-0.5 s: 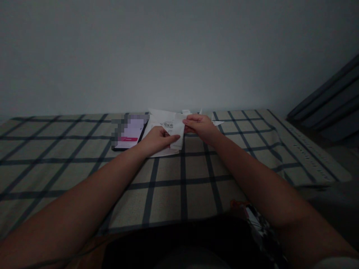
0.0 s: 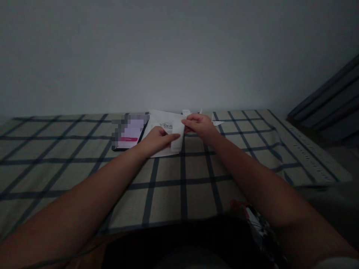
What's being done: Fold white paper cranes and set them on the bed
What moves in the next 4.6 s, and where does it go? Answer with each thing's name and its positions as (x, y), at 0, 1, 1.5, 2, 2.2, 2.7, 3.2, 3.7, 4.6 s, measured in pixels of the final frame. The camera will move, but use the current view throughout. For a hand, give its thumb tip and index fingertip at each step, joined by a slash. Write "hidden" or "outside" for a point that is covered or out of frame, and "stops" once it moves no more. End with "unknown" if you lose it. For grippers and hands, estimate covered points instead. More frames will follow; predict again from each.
white printed paper sheet: (171, 126) (171, 125) (172, 126) (169, 125) (169, 125) (169, 124) (167, 122) (165, 120) (160, 117)
right hand: (181, 122)/(184, 124) (181, 122)/(181, 123) (182, 119)/(181, 121) (179, 124)/(180, 126) (179, 124)/(181, 126) (179, 125)/(181, 126) (179, 125)/(179, 127) (179, 126)/(179, 128) (179, 126)/(179, 130)

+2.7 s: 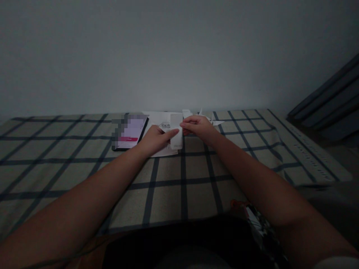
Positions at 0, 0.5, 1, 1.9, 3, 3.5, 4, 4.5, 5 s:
white printed paper sheet: (169, 124) (167, 122) (165, 120) (160, 117) (155, 115) (159, 117) (165, 122) (169, 125) (171, 127)
right hand: (179, 125)/(181, 125) (179, 125)/(179, 127) (179, 126)/(179, 128) (179, 126)/(179, 130) (178, 126)/(180, 134) (178, 130)/(181, 135) (179, 129)/(182, 133) stops

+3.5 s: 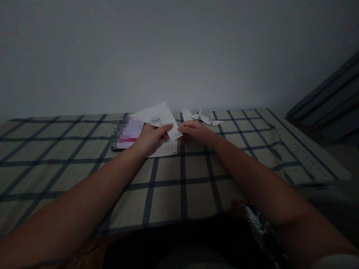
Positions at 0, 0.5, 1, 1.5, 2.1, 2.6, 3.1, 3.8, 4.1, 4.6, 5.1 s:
white printed paper sheet: (158, 117) (164, 122) (168, 125) (171, 127) (171, 126) (171, 126) (172, 128) (172, 129) (172, 127) (171, 124) (171, 125)
left hand: (174, 126)/(169, 129) (177, 129)/(172, 130) (177, 133)/(175, 132) (178, 134)/(176, 133) (177, 130)/(178, 136) (177, 129)/(174, 134) (178, 130)/(177, 127) (178, 132)/(176, 132) (177, 127)/(174, 134) stops
right hand: (178, 130)/(180, 135) (178, 129)/(182, 133) (178, 129)/(185, 133) (178, 126)/(183, 133) (179, 123)/(182, 129) (180, 123)/(181, 127) (181, 120)/(182, 125) (181, 119)/(183, 126) (179, 126)/(181, 127) stops

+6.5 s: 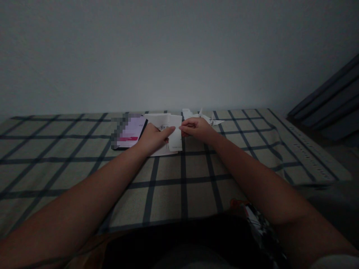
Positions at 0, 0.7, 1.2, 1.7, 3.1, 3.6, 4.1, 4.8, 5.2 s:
white printed paper sheet: (169, 125) (169, 126) (170, 129) (170, 129) (168, 122) (166, 120) (165, 119) stops
left hand: (176, 129)/(174, 125) (175, 130)/(172, 133) (177, 133)/(173, 133) (177, 134)/(172, 135) stops
right hand: (179, 128)/(179, 130) (182, 130)/(180, 127) (185, 132)/(186, 134) stops

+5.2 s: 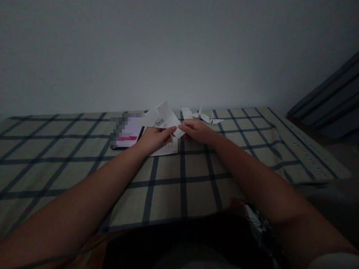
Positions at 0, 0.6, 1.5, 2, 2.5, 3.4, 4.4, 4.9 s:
white printed paper sheet: (162, 118) (157, 115) (165, 131) (169, 144) (167, 143) (170, 147) stops
left hand: (177, 129)/(172, 136) (172, 120)/(168, 136) (170, 117)/(174, 124) (176, 123)/(179, 129) (174, 123)/(179, 130) (178, 129)/(177, 128) (177, 130)/(176, 132) (178, 128)/(176, 131)
right hand: (179, 127)/(185, 134) (181, 116)/(186, 130) (181, 126)/(182, 122) (181, 126)/(183, 126) (180, 127)/(180, 126) (179, 127)/(179, 128) (178, 131)/(179, 130) (177, 130)/(178, 130)

